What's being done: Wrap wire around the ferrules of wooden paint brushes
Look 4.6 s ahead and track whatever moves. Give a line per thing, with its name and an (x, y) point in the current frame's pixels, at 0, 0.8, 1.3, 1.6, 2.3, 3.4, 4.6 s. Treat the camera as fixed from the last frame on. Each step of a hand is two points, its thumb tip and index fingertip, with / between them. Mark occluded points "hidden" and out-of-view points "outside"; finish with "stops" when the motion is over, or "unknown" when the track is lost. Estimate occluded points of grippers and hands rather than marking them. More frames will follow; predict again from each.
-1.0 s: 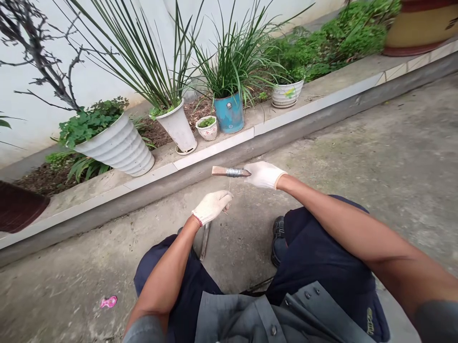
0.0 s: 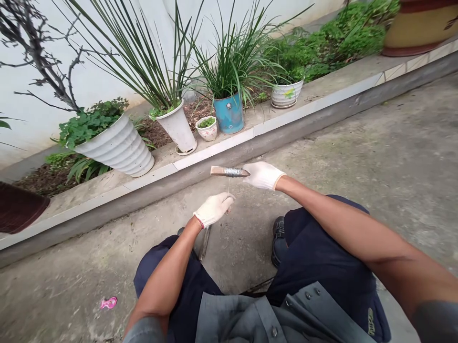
wooden stick with thick wire coil: (241, 172) (248, 199) (251, 190) (256, 218) (234, 180) (243, 176) (251, 203)
left hand: (232, 199)/(233, 207) (235, 202)/(237, 210) (238, 209)/(237, 213) (239, 210)/(239, 215) (230, 203)/(233, 204) (230, 181)/(226, 189) (234, 194)/(234, 199)
right hand: (245, 180)/(246, 180) (255, 205)/(255, 203) (256, 192)/(255, 193) (266, 215)/(265, 218) (242, 201)/(241, 196) (242, 179)/(243, 178) (254, 207)/(252, 206)

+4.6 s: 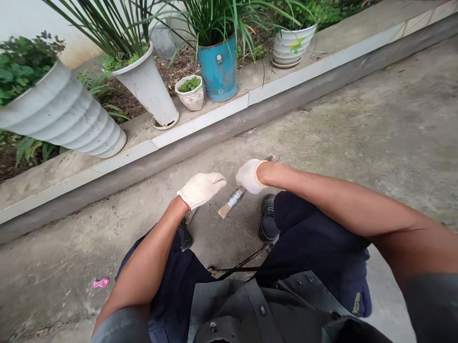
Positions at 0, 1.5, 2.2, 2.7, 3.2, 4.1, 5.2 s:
wooden stick with thick wire coil: (243, 190) (240, 151) (230, 162) (243, 177) (230, 156) (232, 153) (240, 167)
left hand: (225, 182)/(224, 187) (227, 185)/(229, 192) (221, 178)/(217, 189) (221, 177)/(221, 184) (223, 181)/(222, 191) (227, 185)/(226, 191) (230, 197)/(226, 203)
right hand: (247, 195)/(245, 192) (243, 155)/(243, 153) (231, 174)/(236, 170) (250, 182)/(247, 177) (230, 168)/(235, 166) (232, 162)/(237, 159) (244, 170)/(242, 168)

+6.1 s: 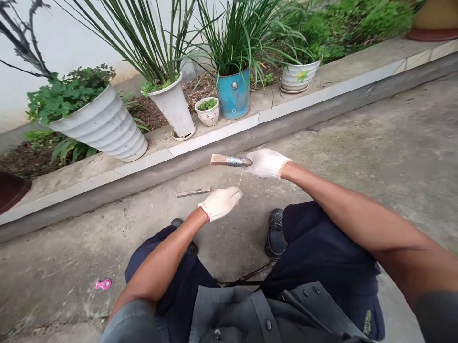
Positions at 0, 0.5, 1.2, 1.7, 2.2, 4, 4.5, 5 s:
wooden stick with thick wire coil: (245, 162) (251, 207) (258, 191) (247, 184) (252, 202) (256, 215) (250, 180) (256, 227)
thin metal wire: (240, 180) (240, 197) (242, 198) (243, 198) hidden (242, 211) (244, 213) (245, 215)
left hand: (240, 195)/(239, 202) (235, 194)/(231, 198) (242, 202)/(239, 207) (244, 212)/(243, 217) (235, 212)/(231, 217) (237, 207)/(233, 209) (244, 210)/(239, 212) (239, 210)/(233, 213)
right hand: (247, 171)/(251, 170) (258, 210)/(260, 207) (266, 195)/(264, 191) (249, 198)/(255, 197) (259, 207)/(257, 205) (268, 219)/(265, 217) (254, 190)/(256, 185) (269, 232)/(268, 228)

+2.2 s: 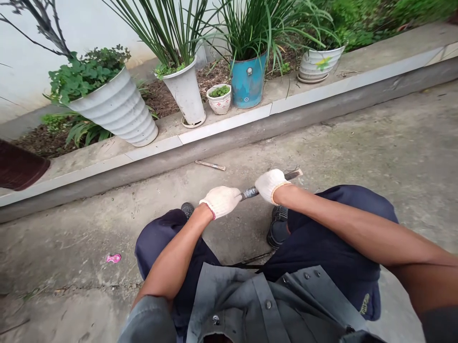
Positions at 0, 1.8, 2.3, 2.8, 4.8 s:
wooden stick with thick wire coil: (259, 190) (262, 202) (259, 168) (261, 212) (261, 209)
left hand: (242, 197)/(237, 202) (245, 192)/(240, 194) (251, 196)/(245, 198) (247, 195)/(240, 198) (245, 190)/(241, 192)
right hand: (266, 194)/(264, 193) (274, 205)/(271, 204) (262, 177)/(264, 174) (274, 216)/(274, 213) (273, 213)/(273, 209)

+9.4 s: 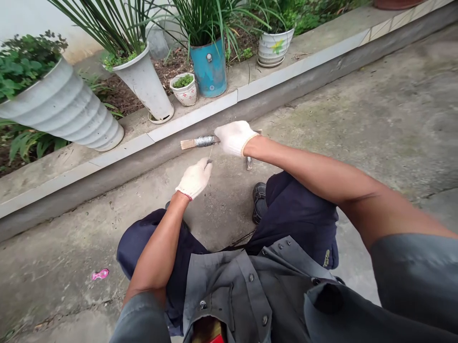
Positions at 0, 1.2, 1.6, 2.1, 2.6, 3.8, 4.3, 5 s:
wooden stick with thick wire coil: (216, 139) (224, 132) (239, 152) (225, 128) (231, 151) (224, 135) (213, 104) (214, 111)
thin metal wire: (210, 154) (214, 147) (220, 160) (211, 144) (213, 159) hidden hidden hidden
left hand: (209, 165)/(211, 164) (215, 155)/(219, 163) (217, 159)/(214, 165) (214, 155)/(216, 165) (209, 162)/(208, 166) (209, 152)/(211, 155) (203, 136)/(207, 140) (195, 135)/(204, 143)
right hand: (219, 146)/(221, 141) (227, 135)/(226, 135) (239, 156)/(239, 154) (227, 130)/(230, 131) (240, 154)/(239, 153) (233, 140)/(232, 140) (213, 108)/(216, 106) unknown

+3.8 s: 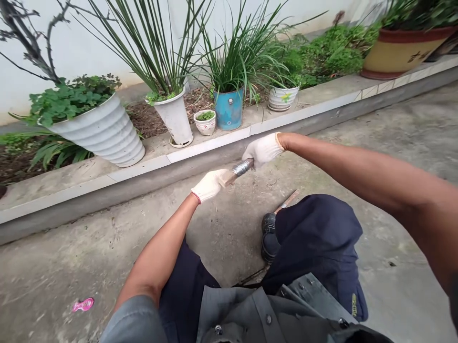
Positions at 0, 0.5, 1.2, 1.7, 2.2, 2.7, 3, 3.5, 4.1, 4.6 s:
wooden stick with thick wire coil: (248, 164) (239, 137) (239, 142) (239, 146) (229, 151) (246, 145) (245, 155) (236, 138) (231, 145) (237, 147)
left hand: (233, 178)/(233, 181) (229, 164)/(231, 167) (223, 162)/(228, 169) (221, 170)/(225, 173) (222, 163)/(227, 176) (226, 170)/(229, 173) (230, 165)/(229, 171) (235, 171)/(236, 174) (232, 170)/(236, 174) (229, 170)/(230, 176)
right hand: (255, 170)/(254, 169) (239, 140)/(241, 139) unknown

